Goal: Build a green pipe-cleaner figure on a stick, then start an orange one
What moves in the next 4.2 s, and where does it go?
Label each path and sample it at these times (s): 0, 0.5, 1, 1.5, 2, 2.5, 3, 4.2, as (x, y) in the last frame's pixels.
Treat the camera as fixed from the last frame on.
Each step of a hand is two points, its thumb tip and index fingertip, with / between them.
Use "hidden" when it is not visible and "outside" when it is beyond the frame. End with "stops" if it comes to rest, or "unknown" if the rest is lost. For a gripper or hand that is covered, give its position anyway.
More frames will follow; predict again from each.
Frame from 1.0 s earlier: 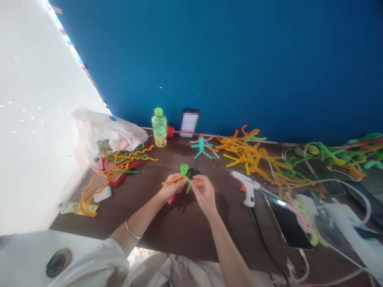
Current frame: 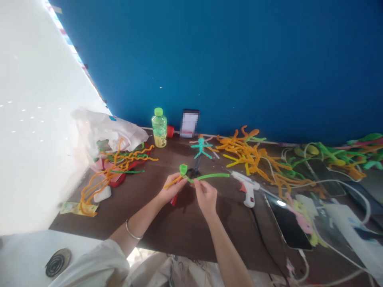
right hand: (196, 181)/(193, 183) (195, 182)/(196, 182) (193, 184)/(190, 179) (194, 183)/(188, 175) (191, 185)/(191, 173) (190, 187)/(183, 183) (191, 186)/(186, 183) (191, 182)/(191, 182)

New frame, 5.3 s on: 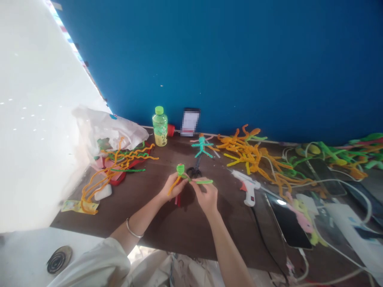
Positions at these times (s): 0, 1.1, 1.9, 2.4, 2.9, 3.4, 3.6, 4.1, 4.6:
green and orange pipe-cleaner figure with red legs: (180, 176) (175, 174) (177, 175) (179, 177) (175, 174) (173, 173) (172, 173) (177, 175) (177, 176)
left hand: (189, 180)/(189, 179) (185, 176)/(185, 175) (188, 178)/(187, 177) (189, 182)/(187, 180) (185, 177)/(183, 174) (184, 175)/(181, 174) (185, 174)/(182, 174) (189, 180)/(186, 177) (189, 180)/(187, 178)
right hand: (193, 182)/(192, 182) (189, 180)/(189, 185) (189, 184)/(188, 188) (198, 178)/(198, 180) (191, 181)/(190, 184) (187, 184)/(187, 187) (186, 185)/(185, 187) (196, 180)/(194, 182) (197, 179)/(197, 182)

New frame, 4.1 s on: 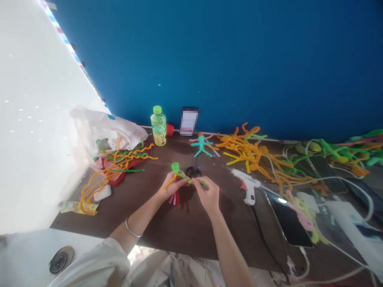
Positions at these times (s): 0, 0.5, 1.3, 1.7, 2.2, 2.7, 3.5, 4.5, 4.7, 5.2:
left hand: (188, 179)/(185, 177) (188, 180)/(186, 178) (184, 176)/(182, 174) (183, 173)/(182, 172) (186, 176)/(185, 176) (189, 184)/(187, 182) (185, 177)/(181, 175) (190, 186)/(186, 182) (188, 183)/(184, 178) (185, 177)/(179, 174)
right hand: (195, 180)/(193, 182) (196, 178)/(196, 181) (189, 180)/(189, 187) (190, 183)/(188, 186) (192, 181)/(190, 185) (198, 177)/(198, 184) (190, 180)/(193, 193) (199, 177)/(200, 187) (196, 176)/(199, 188) (189, 180)/(193, 195)

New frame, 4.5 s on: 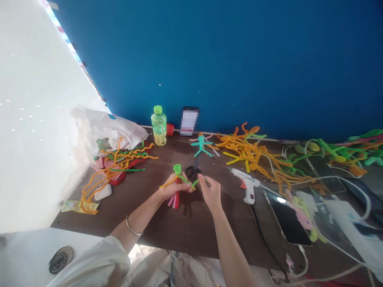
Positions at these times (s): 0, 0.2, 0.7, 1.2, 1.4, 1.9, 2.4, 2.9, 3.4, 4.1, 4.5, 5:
green and orange pipe-cleaner figure with red legs: (177, 176) (176, 175) (171, 173) (172, 174) (175, 175) (175, 174) (171, 173) (173, 173) (172, 173) (172, 173) (170, 173) (170, 171)
left hand: (191, 185)/(186, 181) (188, 182)/(184, 178) (186, 176)/(180, 173) (187, 176)/(182, 174) (190, 182)/(185, 178) (188, 184)/(184, 177) (187, 179)/(180, 174) (187, 177)/(183, 174) (188, 179)/(184, 175) (187, 181)/(183, 175) (186, 177)/(180, 174) (185, 174)/(182, 172)
right hand: (200, 176)/(201, 187) (197, 175)/(199, 188) (189, 179)/(194, 194) (191, 182)/(196, 193) (195, 180)/(199, 191) (196, 175)/(199, 189) (190, 179)/(193, 196) (197, 175)/(195, 186) (194, 180)/(193, 182) (192, 178)/(192, 185) (189, 180)/(187, 185) (191, 182)/(188, 182)

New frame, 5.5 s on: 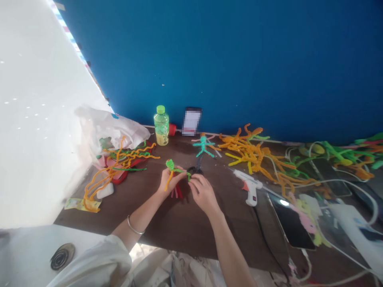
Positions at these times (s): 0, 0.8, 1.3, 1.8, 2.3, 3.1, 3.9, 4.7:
green and orange pipe-cleaner figure with red legs: (172, 171) (178, 175) (176, 174) (173, 173) (173, 173) (177, 175) (174, 175) (179, 176)
left hand: (186, 174)/(183, 170) (191, 183)/(190, 179) (189, 182)/(185, 177) (187, 178)/(182, 174) (188, 176)/(185, 174) (188, 181)/(186, 177) (189, 177)/(185, 176) (191, 184)/(190, 179)
right hand: (192, 184)/(188, 182) (196, 179)/(196, 179) (195, 178)/(195, 182) (192, 178)/(192, 186) (191, 183)/(188, 181) (193, 180)/(194, 182) (187, 181)/(186, 184) (194, 181)/(191, 183)

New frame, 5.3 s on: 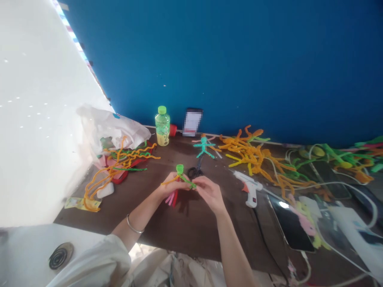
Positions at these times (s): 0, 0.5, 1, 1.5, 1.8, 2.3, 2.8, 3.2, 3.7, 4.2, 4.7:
green and orange pipe-cleaner figure with red legs: (179, 176) (179, 176) (180, 177) (179, 178) (182, 182) (177, 175) (179, 179) (182, 175) (188, 177) stops
left hand: (191, 186)/(190, 183) (189, 180)/(189, 180) (189, 180)/(188, 181) (191, 182)/(191, 180) (193, 186)/(193, 185) (189, 178)/(189, 177) (191, 185)/(190, 183) (190, 181)/(190, 174) (189, 179)/(189, 178) (188, 175)/(188, 174) (190, 178)/(189, 182)
right hand: (195, 186)/(193, 183) (194, 188)/(189, 180) (194, 187)/(192, 180) (194, 180)/(195, 186) (193, 183)/(194, 186) (194, 185)/(190, 178) (190, 187)/(191, 187) (194, 183)/(195, 183) (201, 179)/(202, 181) (195, 179)/(196, 175) (194, 180)/(195, 179)

